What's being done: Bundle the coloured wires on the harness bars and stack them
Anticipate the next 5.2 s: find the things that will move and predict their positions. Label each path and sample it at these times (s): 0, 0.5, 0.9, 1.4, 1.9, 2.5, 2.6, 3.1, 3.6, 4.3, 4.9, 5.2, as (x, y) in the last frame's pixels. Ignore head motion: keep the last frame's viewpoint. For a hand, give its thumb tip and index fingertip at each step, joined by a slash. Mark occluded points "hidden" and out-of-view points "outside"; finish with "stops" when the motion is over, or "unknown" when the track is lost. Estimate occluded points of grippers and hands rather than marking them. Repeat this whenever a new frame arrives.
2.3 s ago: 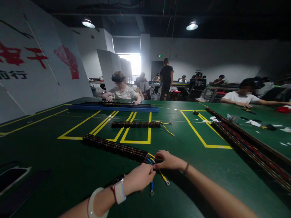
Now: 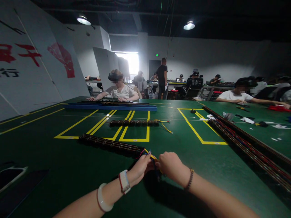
left hand: (152, 152)/(155, 158) (150, 153)/(154, 160) (152, 153)/(155, 160) (154, 154)/(158, 155) (151, 153)/(157, 156) (155, 158)/(158, 158) (154, 159)/(159, 158) (154, 154)/(155, 158) (151, 162)/(145, 167) (135, 147)/(136, 143) (149, 166)/(158, 164) (146, 162)/(149, 166)
right hand: (157, 163)/(161, 166) (159, 145)/(164, 147) (159, 146)/(162, 148) (153, 166)/(150, 165) (153, 153)/(149, 152) (135, 144)/(137, 145) (135, 144)/(137, 146) (154, 148)/(153, 145) (158, 150)/(157, 150) stops

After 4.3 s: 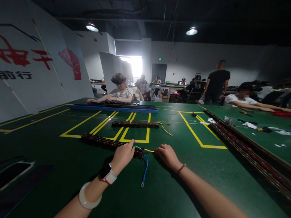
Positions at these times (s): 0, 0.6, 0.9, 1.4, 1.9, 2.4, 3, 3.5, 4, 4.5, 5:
left hand: (135, 148)/(136, 143) (147, 166)/(156, 165) (144, 163)/(147, 167) (147, 162)/(148, 163) (152, 157)/(153, 161) (152, 154)/(152, 162) (153, 156)/(153, 163) (151, 155)/(154, 161) (150, 159)/(154, 162) (152, 163)/(154, 163) (152, 161)/(153, 161)
right hand: (157, 152)/(155, 152) (157, 152)/(155, 152) (157, 152)/(155, 153) (151, 161)/(152, 158) (154, 162)/(152, 162) (158, 154)/(158, 155) (155, 147)/(158, 148) (153, 162)/(150, 162) (148, 149)/(146, 147) (134, 147)/(137, 149) (146, 149)/(145, 145)

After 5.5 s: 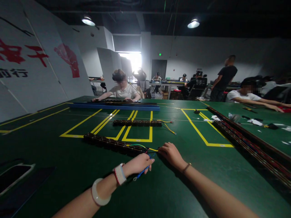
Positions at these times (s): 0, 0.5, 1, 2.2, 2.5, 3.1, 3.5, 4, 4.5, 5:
left hand: (155, 159)/(150, 170) (152, 158)/(149, 160) (141, 149)/(145, 150) (154, 161)/(153, 166) (157, 163)/(158, 163) (157, 159)/(159, 161) (156, 157)/(158, 164) (158, 156)/(159, 164) (157, 156)/(158, 163) (157, 157)/(160, 164)
right hand: (159, 152)/(159, 152) (159, 152)/(158, 152) (159, 152)/(158, 152) (157, 157)/(157, 156) (156, 162)/(156, 157) (157, 159)/(157, 162) (157, 164)/(156, 159) (160, 167)/(155, 157) (165, 155)/(164, 155) (164, 149)/(167, 150)

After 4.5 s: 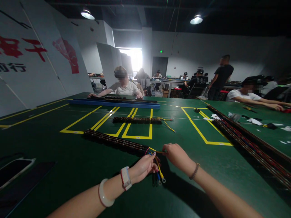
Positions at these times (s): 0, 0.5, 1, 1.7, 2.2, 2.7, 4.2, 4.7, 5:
left hand: (157, 153)/(157, 159) (157, 154)/(159, 161) (158, 153)/(159, 162) (157, 153)/(162, 158) (158, 158)/(161, 161) (159, 160)/(162, 163) (142, 145)/(143, 141) (151, 146)/(158, 138) (160, 158)/(165, 157)
right hand: (165, 152)/(164, 152) (164, 146)/(166, 147) (161, 143)/(165, 145) (164, 163)/(157, 163) (158, 144)/(155, 144) (140, 141)/(141, 143) (162, 147)/(160, 147) stops

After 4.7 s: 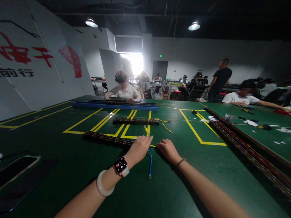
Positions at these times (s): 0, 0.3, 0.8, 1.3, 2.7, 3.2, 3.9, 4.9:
left hand: (147, 144)/(154, 138) (155, 156)/(160, 155) (154, 161)/(155, 163) (152, 159)/(154, 162) (156, 158)/(158, 155) (155, 156)/(156, 155) (152, 151)/(155, 153) (153, 151)/(155, 155)
right hand: (157, 147)/(157, 147) (158, 147)/(157, 147) (158, 147)/(157, 147) (153, 154)/(154, 151) (153, 154)/(154, 152) (153, 153)/(154, 150) (153, 154)/(151, 153) (156, 159)/(159, 161)

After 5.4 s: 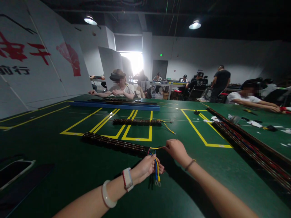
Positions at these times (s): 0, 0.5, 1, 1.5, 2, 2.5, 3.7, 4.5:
left hand: (157, 154)/(159, 161) (156, 154)/(160, 157) (157, 154)/(161, 153) (156, 156)/(162, 157) (159, 157)/(162, 157) (159, 156)/(162, 156) (143, 150)/(145, 142) (158, 173)/(163, 168)
right hand: (164, 148)/(168, 148) (162, 152)/(161, 150) (162, 162)/(157, 160) (161, 151)/(155, 149) (139, 144)/(140, 146) (141, 149)/(138, 140) (162, 154)/(160, 154) (160, 152)/(160, 154)

